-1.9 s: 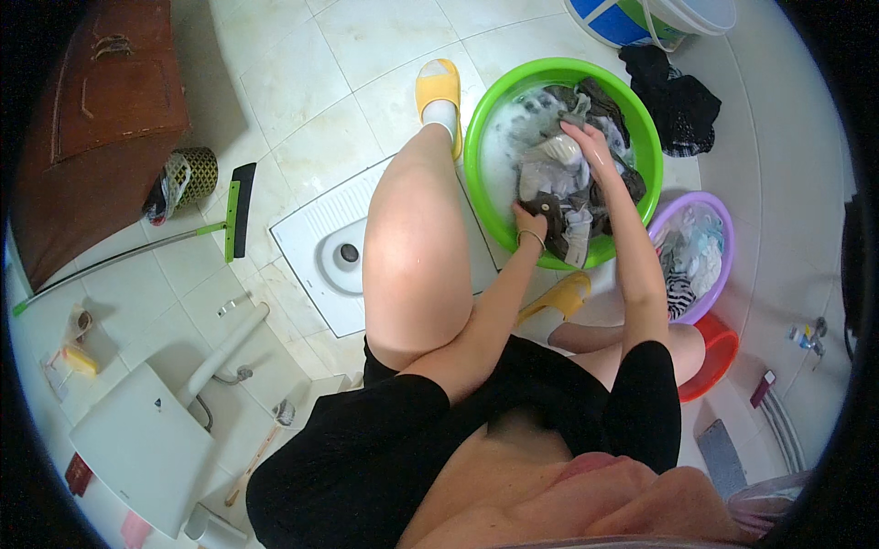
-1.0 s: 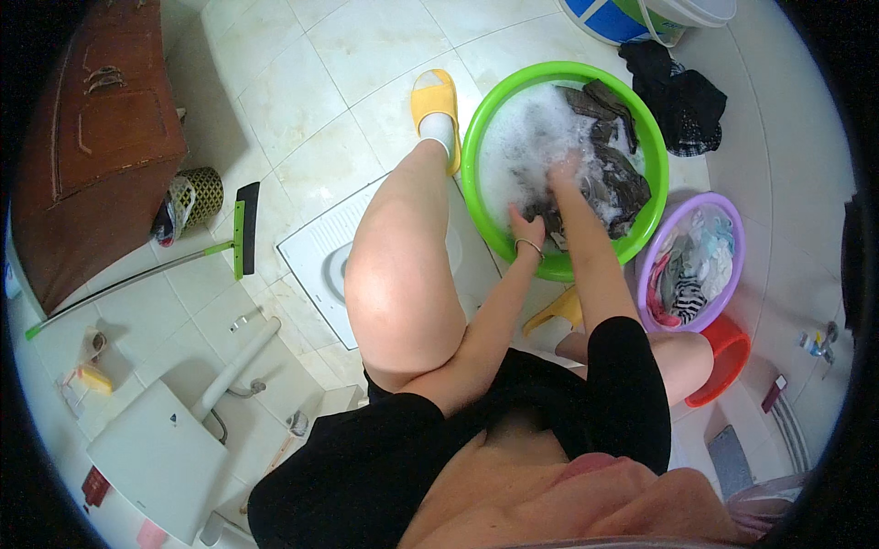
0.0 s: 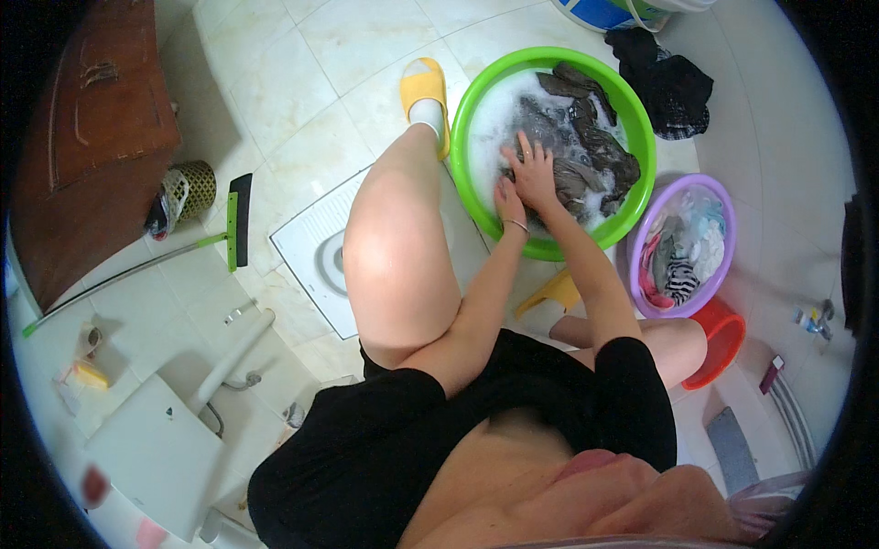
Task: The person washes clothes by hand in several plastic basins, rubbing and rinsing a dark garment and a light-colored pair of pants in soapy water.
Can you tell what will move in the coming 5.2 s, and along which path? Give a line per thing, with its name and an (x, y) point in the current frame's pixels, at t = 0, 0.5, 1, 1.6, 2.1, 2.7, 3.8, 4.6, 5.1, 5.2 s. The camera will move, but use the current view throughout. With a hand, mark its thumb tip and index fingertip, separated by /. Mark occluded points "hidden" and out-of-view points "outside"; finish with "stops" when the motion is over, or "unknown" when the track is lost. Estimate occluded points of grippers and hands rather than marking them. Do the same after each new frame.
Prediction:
dark olive-gray pants: (574, 154) (572, 163) (563, 161) (583, 161) (562, 170) (574, 155) (560, 165) (555, 179) (550, 163) (550, 163)
left hand: (510, 178)/(505, 176) (516, 182)/(500, 188) (515, 154)/(508, 154) (520, 165)/(512, 162) (539, 117)/(533, 116) (539, 172)/(522, 143) (537, 164)/(514, 149) (516, 140)/(512, 150) (538, 125)/(542, 115) (530, 122)/(534, 108)
right hand: (512, 172)/(512, 149) (540, 126)/(548, 119) (567, 205)/(569, 188) (528, 162)/(536, 148) (565, 122)/(558, 125) (548, 158)/(560, 133) (586, 139)/(582, 151) (544, 147)/(550, 133) (558, 147)/(562, 136) (568, 145)/(571, 138)

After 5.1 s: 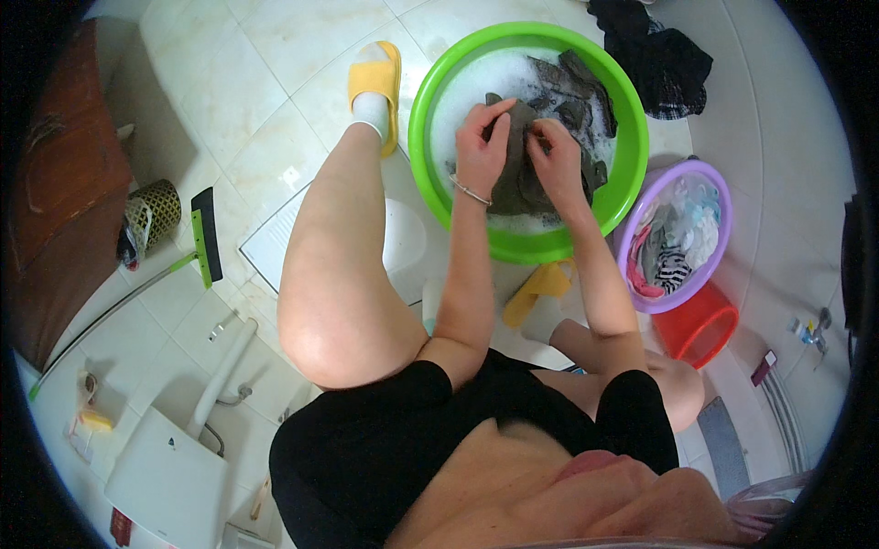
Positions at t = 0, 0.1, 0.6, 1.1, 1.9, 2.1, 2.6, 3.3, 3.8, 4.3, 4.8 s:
dark olive-gray pants: (523, 159) (523, 159) (547, 160) (542, 159) (541, 158) (538, 162) (532, 151) (529, 139) (528, 131) stops
left hand: (506, 117)/(511, 104) (497, 114)/(501, 97) (506, 128)/(523, 131) (524, 125)/(520, 107) (523, 136)/(518, 105) (524, 137)/(520, 114) (548, 161)/(550, 144) (566, 182)/(564, 153) (544, 161)/(541, 142) (539, 165)/(539, 144) (537, 144)/(532, 143)
right hand: (532, 138)/(536, 125) (544, 136)/(547, 127) (582, 153)/(583, 148) (581, 150)/(573, 152) (557, 150)/(560, 156) (565, 149)/(563, 155) (570, 156)/(568, 146) (556, 155)/(565, 142) (545, 153)/(551, 141) (543, 150)/(550, 144) (546, 145)/(546, 146)

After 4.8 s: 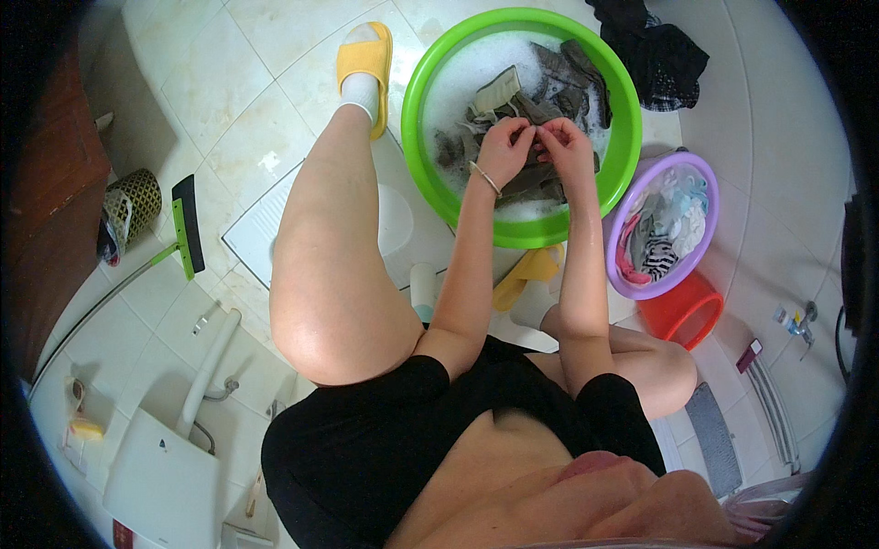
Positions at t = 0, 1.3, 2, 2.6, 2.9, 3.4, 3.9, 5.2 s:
dark olive-gray pants: (526, 115) (539, 139) (516, 149) (514, 136) (538, 145) (549, 139) (543, 146) (609, 208)
left hand: (531, 129)/(526, 128) (487, 129)/(478, 117) (484, 130)/(463, 122) (582, 151)/(576, 133) (512, 140)/(475, 127) (554, 164)/(540, 145) (520, 149)/(511, 138) (529, 145)/(498, 134)
right hand: (541, 130)/(541, 131) (487, 140)/(490, 127) (549, 81)/(567, 68) (572, 117)/(581, 101) (588, 125)/(599, 123) (610, 104)/(602, 102) (590, 96)/(581, 97) (727, 297)/(732, 282)

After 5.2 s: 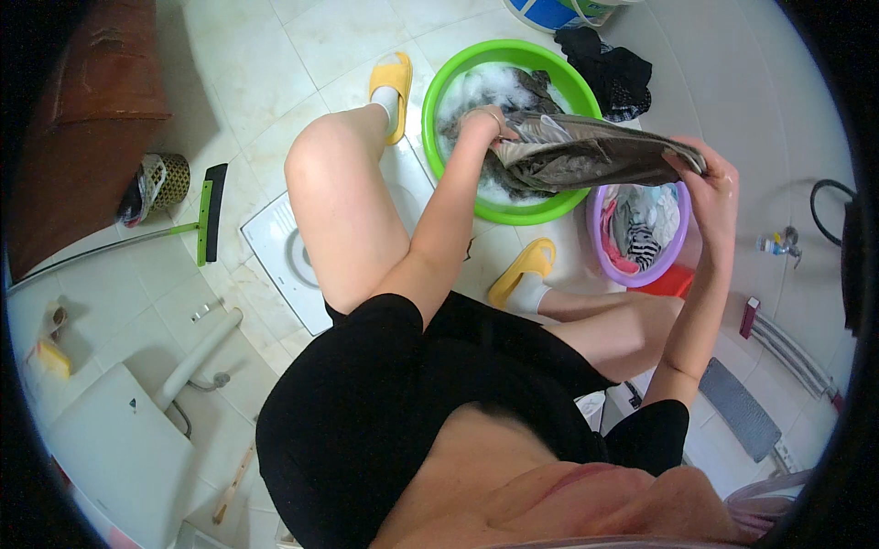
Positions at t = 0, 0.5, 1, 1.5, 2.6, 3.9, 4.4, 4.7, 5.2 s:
dark olive-gray pants: (574, 154) (582, 172) (591, 158) (577, 138) (590, 130) (579, 154) (570, 164) (560, 156) (561, 147)
left hand: (512, 139)/(488, 134) (515, 190)/(501, 176) (508, 162)/(523, 163) (508, 104)/(505, 106) (466, 22)/(451, 20) (597, 112)/(568, 106) (543, 146)/(549, 127) (510, 191)/(538, 165) (539, 176)/(549, 167)
right hand: (668, 155)/(666, 143) (685, 169)/(685, 156) (704, 156)/(706, 146) (697, 138)/(700, 129) (712, 151)/(710, 144) (669, 127)/(661, 120) (615, 123)/(618, 119) stops

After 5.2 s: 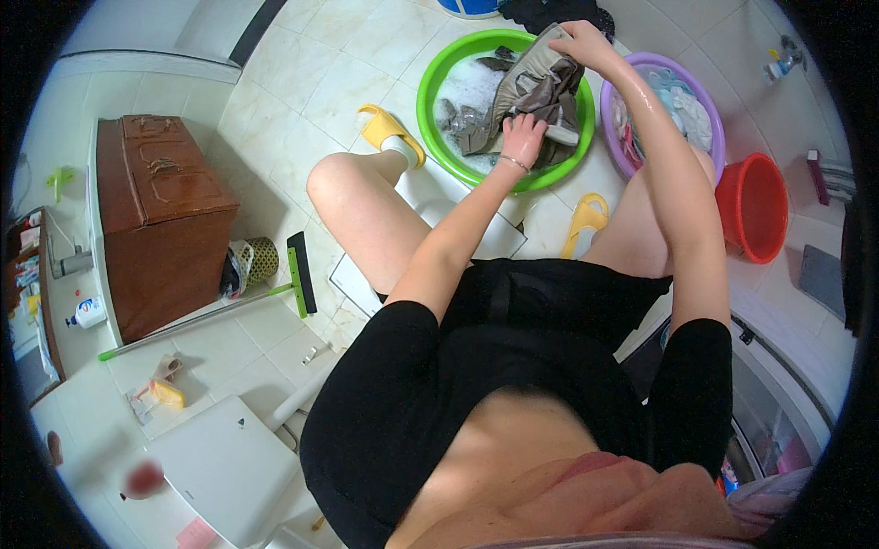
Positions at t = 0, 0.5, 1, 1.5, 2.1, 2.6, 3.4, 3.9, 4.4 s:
dark olive-gray pants: (533, 96) (531, 108) (539, 114) (531, 112) (528, 122) (535, 147) (527, 145) (525, 127) (526, 140)
left hand: (538, 133)/(542, 120) (513, 69)/(511, 71) (525, 124)/(512, 107) (500, 105)/(491, 101) (490, 100)/(485, 106) (503, 103)/(499, 108) (492, 101)/(487, 106) (498, 77)/(512, 87) (494, 88)/(487, 103)
right hand: (548, 42)/(552, 38) (523, 62)/(528, 64) (556, 71)/(555, 73) (529, 54)/(532, 47) (513, 71)/(518, 69) (544, 99)/(549, 96) (519, 77)/(529, 78) (509, 62)/(518, 69) (511, 77)/(521, 77)

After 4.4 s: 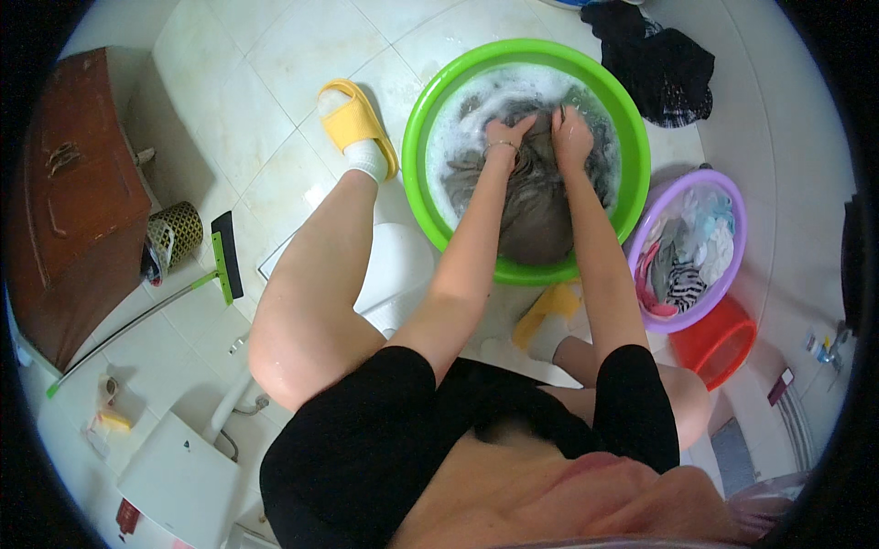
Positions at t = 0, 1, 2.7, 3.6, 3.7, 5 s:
left hand: (527, 112)/(505, 118) (530, 99)/(535, 111) (511, 112)/(521, 118) (520, 121)/(496, 127) (525, 125)/(503, 130) (521, 119)/(524, 126)
right hand: (553, 101)/(564, 104) (563, 101)/(566, 111) (516, 133)/(528, 143) (534, 128)/(554, 118) (543, 128)/(562, 120) (507, 152)/(519, 150)

